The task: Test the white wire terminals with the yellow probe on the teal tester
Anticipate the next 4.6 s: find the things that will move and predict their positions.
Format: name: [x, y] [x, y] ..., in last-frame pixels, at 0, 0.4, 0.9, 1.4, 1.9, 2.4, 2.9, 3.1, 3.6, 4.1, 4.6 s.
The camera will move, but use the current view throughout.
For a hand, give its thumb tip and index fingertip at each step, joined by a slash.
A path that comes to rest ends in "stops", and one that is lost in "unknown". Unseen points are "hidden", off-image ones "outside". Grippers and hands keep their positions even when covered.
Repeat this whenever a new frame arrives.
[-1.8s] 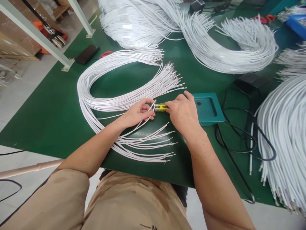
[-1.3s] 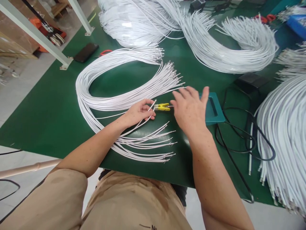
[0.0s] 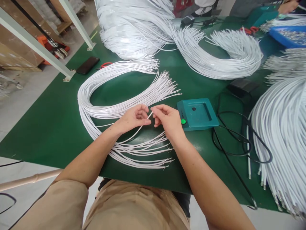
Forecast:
left hand: [151, 123]/[148, 113] [152, 122]/[148, 114] [151, 115]/[151, 118] [150, 114]/[150, 115] [149, 114]/[154, 108] [150, 115]/[152, 107] [151, 116]/[152, 108] [153, 117]/[153, 110] [153, 118]/[153, 111] [150, 116]/[151, 106] [153, 119]/[151, 116]
right hand: [151, 108]/[153, 112] [150, 108]/[154, 111] [154, 104]/[152, 110] [153, 106]/[152, 111] [151, 111]/[151, 112] [151, 110]/[150, 114] [167, 112]/[165, 114] [168, 114]/[164, 115] [170, 109]/[169, 108] [211, 94]/[207, 94] [215, 102]/[210, 102]

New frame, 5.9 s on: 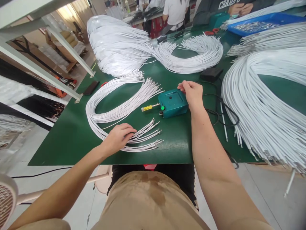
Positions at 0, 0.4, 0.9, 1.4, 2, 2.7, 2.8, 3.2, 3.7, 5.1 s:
single white wire: hidden hidden [147, 130] [137, 128] [132, 124] [133, 125] [135, 125] [139, 122] [143, 120] [142, 125]
left hand: [134, 134]/[137, 133] [144, 130]/[141, 132] [150, 127]/[149, 127] [142, 119]/[143, 121] [134, 115]/[136, 117] [136, 113]/[136, 110] [136, 112]/[135, 103] [139, 107]/[140, 102] [141, 106]/[142, 102] [141, 112]/[141, 107]
right hand: [184, 80]/[178, 85] [184, 80]/[179, 86] [184, 80]/[178, 86] [160, 85]/[156, 90] [137, 107]/[134, 108] [138, 106]/[137, 110] [139, 105]/[137, 109] [141, 105]/[141, 108] [145, 104]/[144, 108] [158, 96]/[159, 92]

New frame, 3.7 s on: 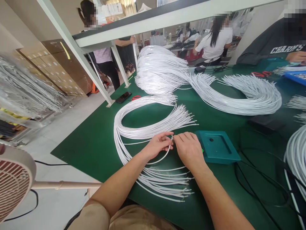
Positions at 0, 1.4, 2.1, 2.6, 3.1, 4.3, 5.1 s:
single white wire: [167, 153] [163, 156] [173, 171] [181, 177] stops
small bunch of white wires: hidden hidden hidden hidden [153, 100] [144, 112] [174, 160]
left hand: [174, 141]/[174, 135] [169, 144]/[169, 137] [173, 181]/[179, 170] [130, 180]/[135, 166] [137, 190]/[142, 174] [150, 117]/[145, 121] [201, 177]/[204, 168]
right hand: [178, 140]/[175, 143] [194, 135]/[195, 130] [232, 135]/[227, 135] [232, 134]/[227, 136] stops

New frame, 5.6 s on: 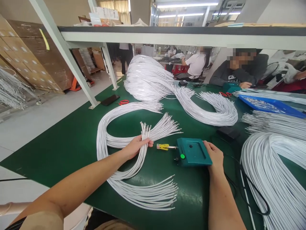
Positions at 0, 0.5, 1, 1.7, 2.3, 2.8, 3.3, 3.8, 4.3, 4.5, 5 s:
small bunch of white wires: [143, 148] [146, 143] [147, 144] [146, 145] [145, 146] [147, 147] [145, 145] stops
left hand: [152, 139]/[151, 141] [154, 135]/[153, 136] [159, 144]/[154, 145] [157, 145]/[153, 145] [156, 145]/[153, 146] [158, 148]/[152, 146] [156, 146]/[152, 146] stops
right hand: [204, 141]/[201, 142] [216, 134]/[214, 134] [158, 133]/[159, 137] [158, 137]/[158, 141] [156, 140]/[156, 142] [160, 135]/[156, 143] [158, 137]/[156, 142] [157, 142]/[157, 144] [156, 144]/[152, 142] [155, 143]/[154, 143] [158, 137]/[155, 140]

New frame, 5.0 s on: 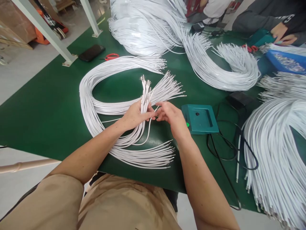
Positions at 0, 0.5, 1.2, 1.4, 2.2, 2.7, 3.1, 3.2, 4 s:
single white wire: [149, 127] [149, 128] [150, 129] [150, 130] [150, 130] [153, 123] [159, 151] stops
left hand: [157, 114]/[151, 110] [155, 115]/[158, 106] [157, 116]/[157, 107] [157, 117]/[157, 108] [155, 118]/[156, 111] [156, 114]/[155, 104] [157, 115]/[155, 112] [157, 116]/[156, 115] [158, 116]/[152, 115]
right hand: [162, 103]/[157, 107] [158, 111]/[155, 115] [170, 114]/[167, 114] [171, 115]/[167, 115] [181, 108]/[183, 100] [141, 140]/[139, 143] [159, 108]/[159, 111] [159, 107]/[160, 111] [159, 105]/[160, 110]

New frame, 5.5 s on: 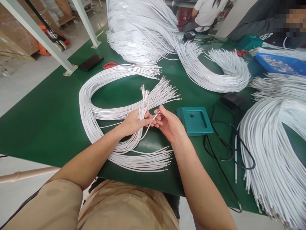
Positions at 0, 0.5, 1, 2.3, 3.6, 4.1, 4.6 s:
single white wire: [148, 128] [147, 128] [146, 126] [150, 132] [146, 144] [157, 142] [157, 142]
left hand: [155, 120]/[145, 119] [153, 118]/[145, 118] [151, 118]/[144, 117] [154, 121]/[153, 112] [149, 113]/[149, 110] [151, 111]/[150, 115] [155, 121]/[149, 117]
right hand: [161, 105]/[155, 112] [157, 109]/[155, 110] [158, 108]/[155, 109] [169, 118]/[165, 120] [141, 139]/[144, 146] [156, 109]/[159, 113] [166, 101]/[163, 111]

